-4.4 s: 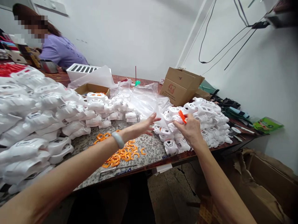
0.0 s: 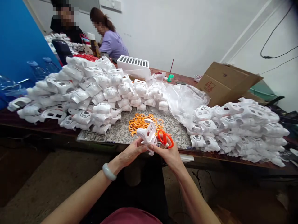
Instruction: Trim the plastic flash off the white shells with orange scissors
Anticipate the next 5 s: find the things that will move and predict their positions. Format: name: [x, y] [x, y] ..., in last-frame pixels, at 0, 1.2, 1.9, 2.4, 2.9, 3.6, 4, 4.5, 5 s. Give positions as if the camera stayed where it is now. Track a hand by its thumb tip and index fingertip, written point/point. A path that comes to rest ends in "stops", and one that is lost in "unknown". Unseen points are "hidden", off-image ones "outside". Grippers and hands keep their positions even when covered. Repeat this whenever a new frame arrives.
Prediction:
orange scissors: [165, 139] [171, 145] [190, 152] [160, 174] [155, 180] [145, 184] [153, 173] [148, 177] [180, 148]
white plastic shell: [148, 135] [128, 156] [136, 161] [142, 167] [141, 169] [140, 170] [141, 171] [138, 173] [137, 174]
left hand: [147, 147]/[153, 136] [121, 152]/[138, 156] [136, 174]/[133, 159] [138, 179]/[136, 164] [138, 179]/[136, 166] [139, 177]/[136, 167] [137, 181]/[135, 168] [139, 181]/[136, 169] [136, 184]/[134, 172]
right hand: [149, 146]/[153, 136] [166, 145]/[166, 146] [180, 149]/[182, 152] [155, 165]/[154, 166] [150, 169]/[149, 169] [142, 174]/[144, 175] [150, 165]/[148, 165] [145, 170]/[144, 169] [171, 144]/[171, 147]

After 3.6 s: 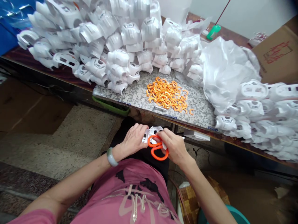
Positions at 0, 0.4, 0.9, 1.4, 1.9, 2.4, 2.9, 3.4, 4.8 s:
orange scissors: [158, 147] [169, 140] [161, 142] [209, 124] [201, 117] [188, 115] [183, 93] [186, 89] [161, 125]
white plastic shell: [153, 134] [153, 135] [151, 137] [148, 137] [142, 135] [141, 133] [141, 134] [139, 132] [149, 134]
left hand: [151, 140]/[148, 131] [148, 142]/[147, 132] [150, 143]/[148, 133] [147, 145]/[145, 135] [139, 135]/[146, 139] [137, 133]/[148, 136] [136, 133]/[147, 136] [134, 129]/[146, 134] [148, 132]/[155, 137]
right hand: [157, 139]/[157, 139] [166, 133]/[164, 132] [160, 135]/[158, 135] [198, 117]/[195, 121] [192, 112]/[189, 114] [183, 112]/[182, 119] [179, 94]/[178, 98] [179, 90]/[180, 96] [158, 126]/[155, 122]

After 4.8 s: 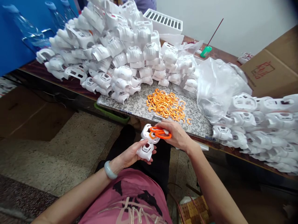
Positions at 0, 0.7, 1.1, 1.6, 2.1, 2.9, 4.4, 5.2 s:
orange scissors: [161, 133] [158, 147] [155, 156] [151, 159] [155, 161] [156, 166] [156, 162] [155, 162]
white plastic shell: [149, 142] [147, 144] [147, 137] [143, 135] [147, 138] [147, 139] stops
orange C-shaped clip: [152, 136] [150, 136] [145, 145] [146, 144] [147, 143] [147, 144] [147, 143] [145, 143]
left hand: [147, 140]/[155, 146] [147, 141]/[154, 147] [146, 139]/[149, 143] [147, 140]/[149, 145] [137, 134]/[154, 140] [137, 136]/[155, 141] [142, 136]/[154, 137] [141, 135]/[153, 138]
right hand: [157, 134]/[154, 131] [159, 141]/[156, 140] [153, 150]/[149, 147] [151, 151]/[147, 147] [154, 151]/[150, 145] [154, 157]/[147, 145] [150, 160]/[148, 145] [150, 160]/[146, 145]

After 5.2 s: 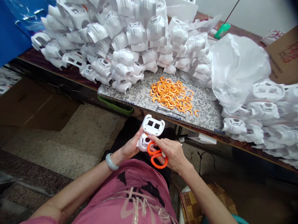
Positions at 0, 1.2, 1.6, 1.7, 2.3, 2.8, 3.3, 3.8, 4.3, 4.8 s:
orange scissors: [157, 154] [205, 147] [200, 151] [199, 148] [198, 157] [188, 162] [214, 155] [196, 164] [228, 184] [169, 148]
white plastic shell: [150, 133] [156, 133] [156, 134] [155, 134] [153, 129] [152, 129] [161, 135] [159, 136] [155, 133] [150, 126]
orange C-shaped clip: [147, 134] [153, 136] [154, 138] [153, 138] [151, 134] [151, 134] [158, 138] [156, 140] [155, 136] [151, 128]
left hand: [144, 127]/[156, 130] [146, 130]/[163, 139] [146, 133]/[160, 135] [146, 133]/[160, 136] [142, 129]/[159, 133] [142, 129]/[158, 133] [150, 132]/[168, 141] [151, 135]/[163, 150] [149, 130]/[161, 139] [143, 123]/[156, 125]
right hand: [153, 152]/[149, 137] [202, 138]/[183, 147] [191, 144]/[176, 151] [191, 141]/[176, 149] [179, 146]/[176, 150] [173, 149]/[169, 152] [207, 146]/[188, 154] [180, 158]/[168, 161] [206, 162]/[186, 164] [157, 148]/[157, 143]

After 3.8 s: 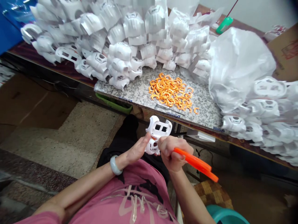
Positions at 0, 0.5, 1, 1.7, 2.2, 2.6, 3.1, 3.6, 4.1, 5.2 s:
orange scissors: [195, 163] [228, 184] [167, 146] outside outside [226, 99] outside outside outside [200, 42]
white plastic shell: [157, 134] [153, 131] [148, 124] outside hidden hidden hidden hidden hidden hidden
translucent plastic bag: [240, 66] [240, 66] [240, 66] [240, 66] [240, 66] [245, 58] [248, 39] [248, 23] [226, 52] [222, 61]
orange C-shaped clip: [154, 138] [153, 135] [149, 126] hidden hidden hidden hidden hidden hidden hidden
left hand: [149, 133]/[161, 148] [148, 128]/[160, 137] [141, 121]/[154, 123] [138, 126]/[149, 135] [140, 128]/[149, 137] [140, 129]/[149, 136] unknown
right hand: [178, 158]/[166, 160] [205, 162]/[184, 164] [155, 147]/[155, 141] outside outside/[296, 110] [219, 104]/[241, 85] outside outside outside [200, 43]/[198, 42]

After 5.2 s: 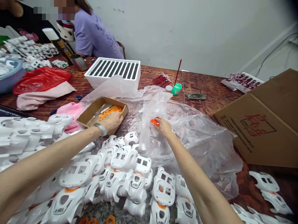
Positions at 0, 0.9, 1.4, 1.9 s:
orange scissors: [155, 123] [152, 113] [145, 115] [152, 118]
translucent plastic bag: [186, 140] [177, 131] [174, 130] [182, 133]
right hand: [154, 125]/[154, 121] [153, 113]/[152, 110] [146, 116]/[147, 113] [153, 117]/[152, 118]

